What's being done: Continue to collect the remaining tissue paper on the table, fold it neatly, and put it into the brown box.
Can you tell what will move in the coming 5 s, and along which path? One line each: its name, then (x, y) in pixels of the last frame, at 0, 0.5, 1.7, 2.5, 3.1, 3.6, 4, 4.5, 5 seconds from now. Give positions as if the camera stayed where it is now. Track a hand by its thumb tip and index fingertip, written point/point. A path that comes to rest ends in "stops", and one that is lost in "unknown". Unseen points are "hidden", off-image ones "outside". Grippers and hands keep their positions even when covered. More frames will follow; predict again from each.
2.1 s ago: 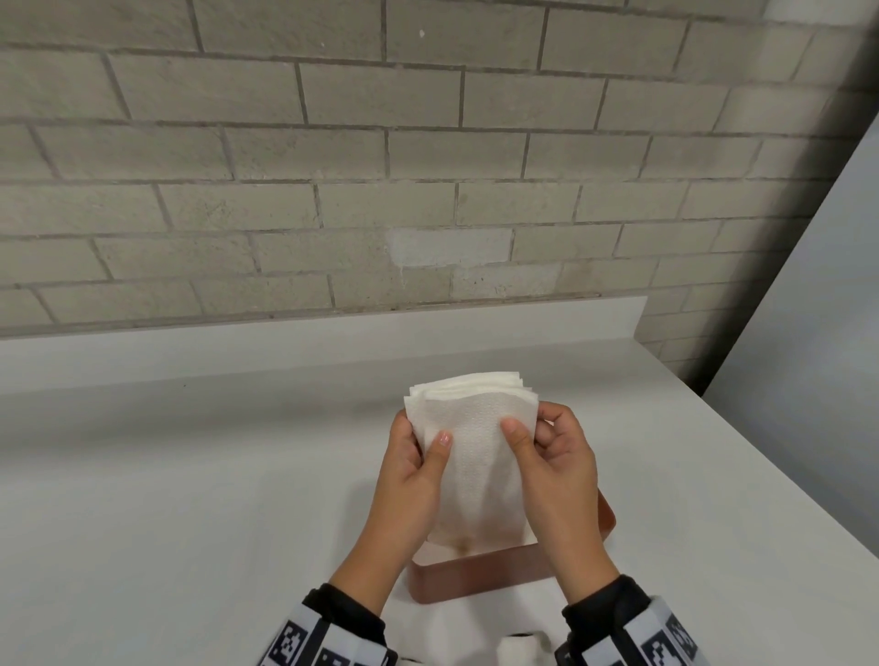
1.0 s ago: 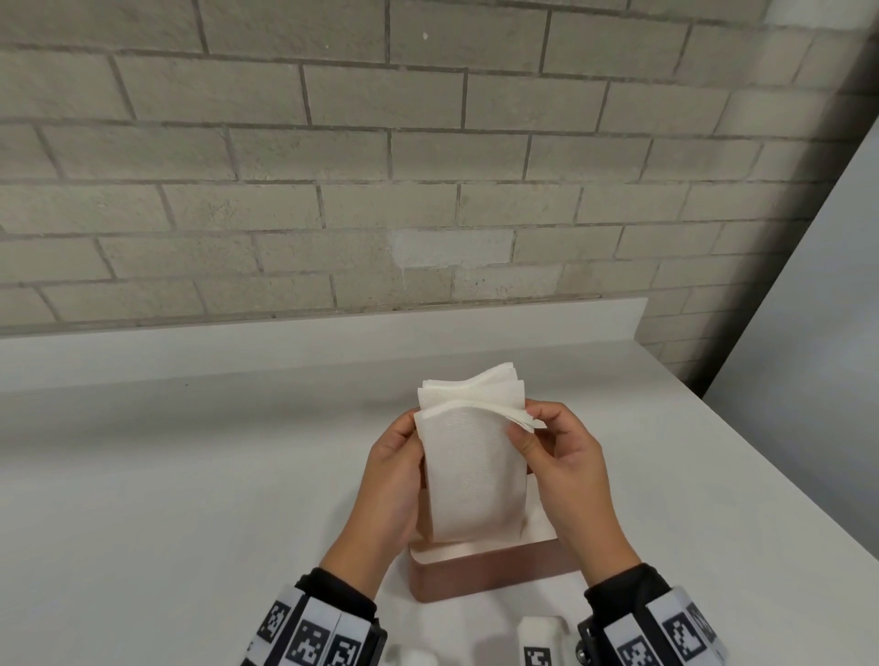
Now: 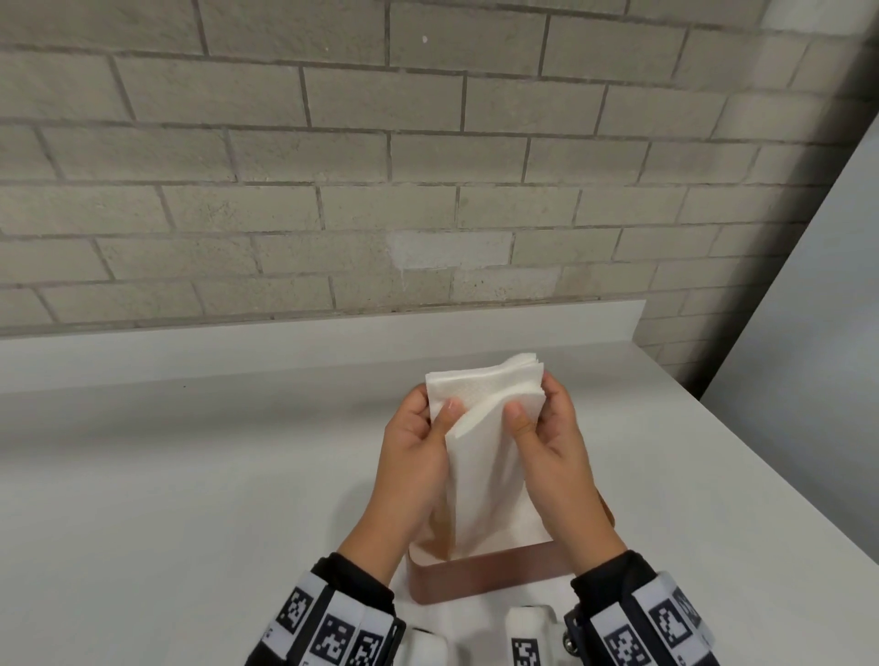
stack of white tissue paper: (485, 453) (499, 448) (498, 453) (488, 454) (494, 457) (517, 429) (512, 440) (495, 452) (507, 443)
left hand: (453, 396)/(466, 382) (468, 424)/(465, 405) (488, 428)/(456, 383) (483, 414)/(455, 379) (479, 434)/(462, 411) (486, 417)/(503, 396) (455, 418)/(455, 406) (487, 396)/(450, 344) (486, 425)/(485, 409)
right hand: (508, 401)/(519, 373) (516, 417)/(526, 398) (491, 431)/(527, 382) (490, 419)/(516, 374) (495, 429)/(505, 404) (531, 417)/(537, 377) (546, 443)/(562, 423) (506, 424)/(503, 410) (504, 434)/(518, 404)

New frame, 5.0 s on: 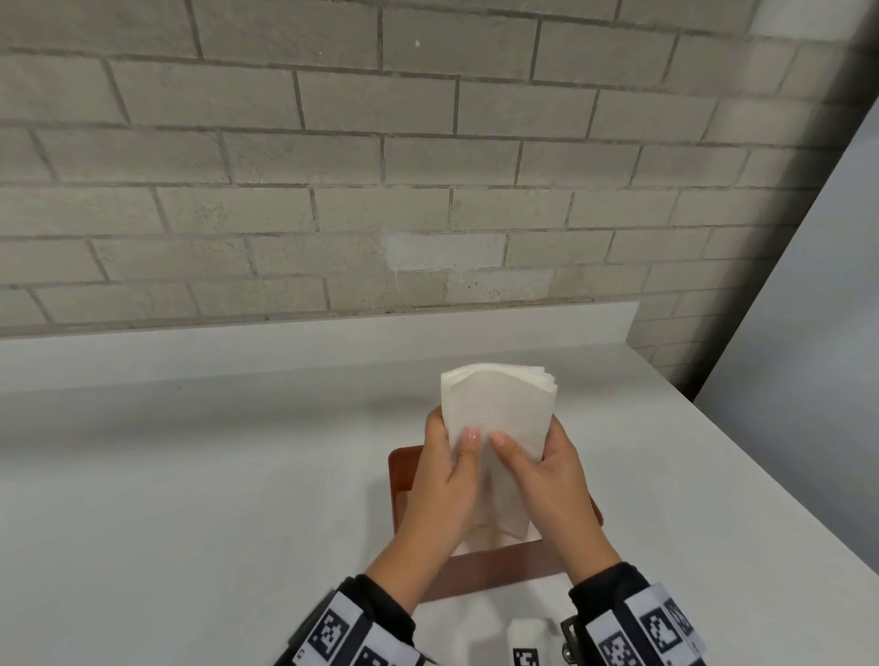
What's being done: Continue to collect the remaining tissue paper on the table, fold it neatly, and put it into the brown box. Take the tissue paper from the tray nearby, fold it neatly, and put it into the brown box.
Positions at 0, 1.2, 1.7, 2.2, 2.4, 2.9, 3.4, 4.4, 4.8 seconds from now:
stack of white tissue paper: (496, 442) (508, 453) hidden hidden hidden (478, 483) stops
right hand: (493, 434)/(507, 404) (514, 422)/(517, 402) unknown

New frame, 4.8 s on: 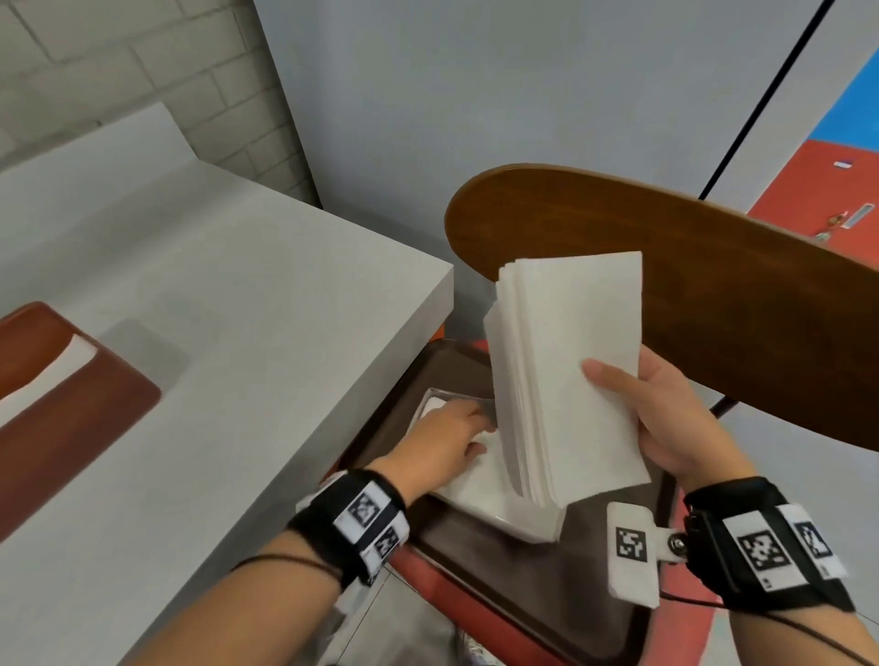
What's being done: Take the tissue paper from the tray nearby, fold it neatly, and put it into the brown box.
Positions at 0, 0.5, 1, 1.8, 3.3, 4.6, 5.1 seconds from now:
thick stack of white tissue paper: (570, 378) (603, 378) (602, 371) (542, 307) outside outside outside
left hand: (481, 444)/(492, 424) (481, 455)/(492, 418) (478, 461)/(483, 441) (353, 351)/(355, 334) outside outside outside
right hand: (584, 364)/(575, 339) (618, 371)/(602, 345) (617, 366)/(599, 340) (560, 303)/(540, 279) outside outside outside

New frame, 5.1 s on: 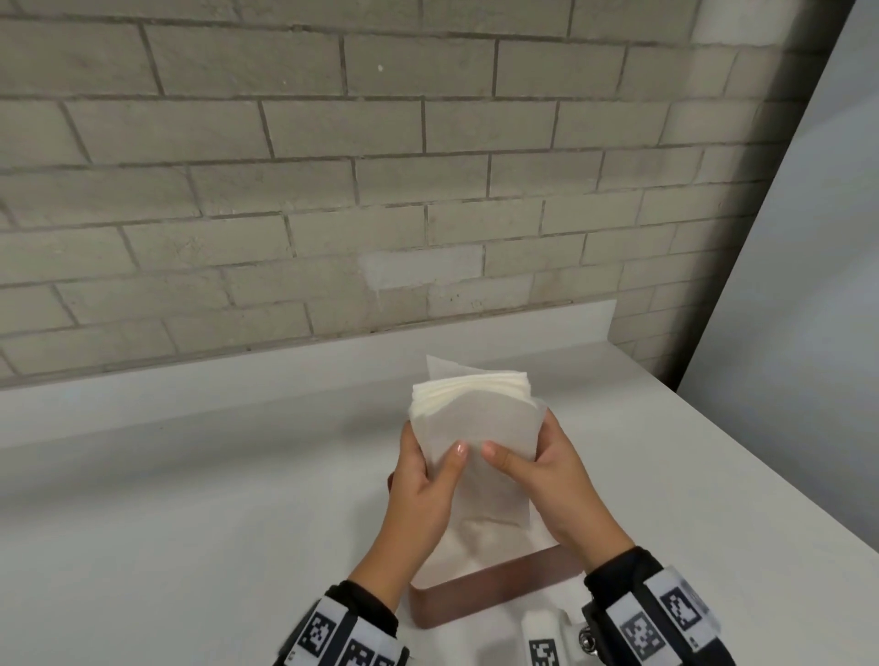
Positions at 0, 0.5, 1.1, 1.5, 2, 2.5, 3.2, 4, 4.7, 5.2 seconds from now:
thick stack of white tissue paper: (478, 446) (482, 464) (487, 464) (487, 468) (474, 463) (488, 465) (486, 468) (476, 469) (471, 459) (481, 468)
left hand: (466, 444)/(447, 410) (468, 423)/(444, 393) (465, 437)/(453, 419) (465, 456)/(452, 428) (431, 441)/(447, 416) (438, 424)/(458, 416) (433, 418)/(460, 417) (424, 411)/(451, 418) (447, 428)/(434, 406) (444, 419)/(439, 404)
right hand: (481, 447)/(500, 406) (498, 451)/(517, 398) (516, 452)/(543, 427) (501, 454)/(527, 423) (491, 475)/(497, 452) (506, 461)/(514, 439) (504, 445)/(538, 417) (478, 435)/(501, 412) (471, 447)/(516, 381) (483, 441)/(514, 392)

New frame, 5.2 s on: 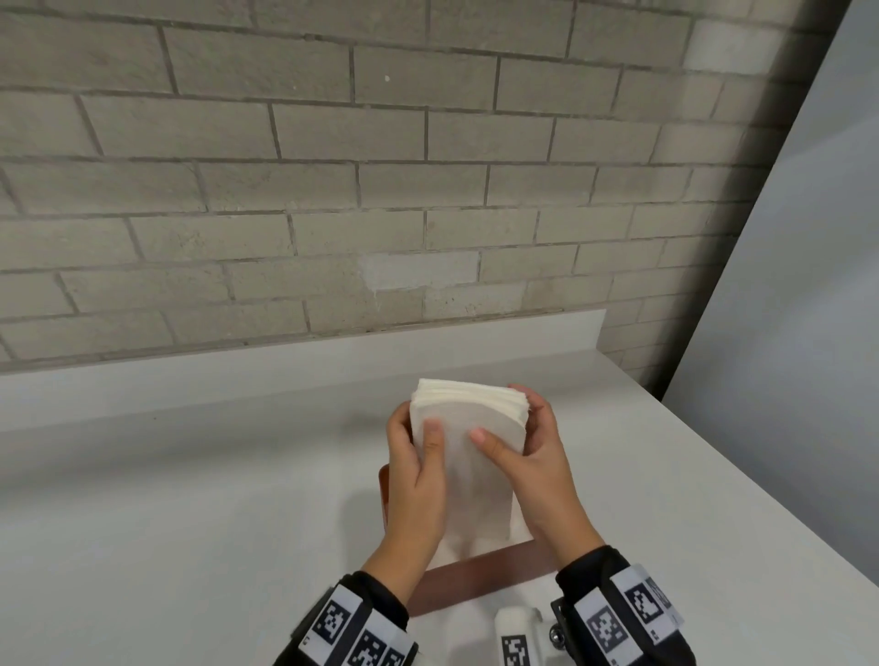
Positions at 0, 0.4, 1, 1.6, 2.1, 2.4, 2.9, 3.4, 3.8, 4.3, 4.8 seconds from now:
thick stack of white tissue paper: (470, 460) (477, 456) (484, 457) (471, 497) (483, 431) (484, 453) (482, 464) (494, 451) (496, 464) (489, 479) hidden
left hand: (436, 412)/(432, 399) (471, 425)/(450, 404) (455, 439)/(468, 417) (430, 482)/(437, 453) (436, 407)/(389, 379) (465, 433)/(455, 408) (448, 431)/(448, 412) (459, 436)/(457, 425) (472, 434)/(468, 420) (450, 458)/(443, 444) unknown
right hand: (473, 435)/(503, 390) (478, 426)/(499, 386) (503, 440)/(519, 352) (487, 497)/(467, 442) (492, 436)/(496, 416) (471, 450)/(497, 413) (483, 434)/(494, 411) (504, 420)/(528, 386) (502, 422)/(509, 401) (524, 425)/(524, 406) unknown

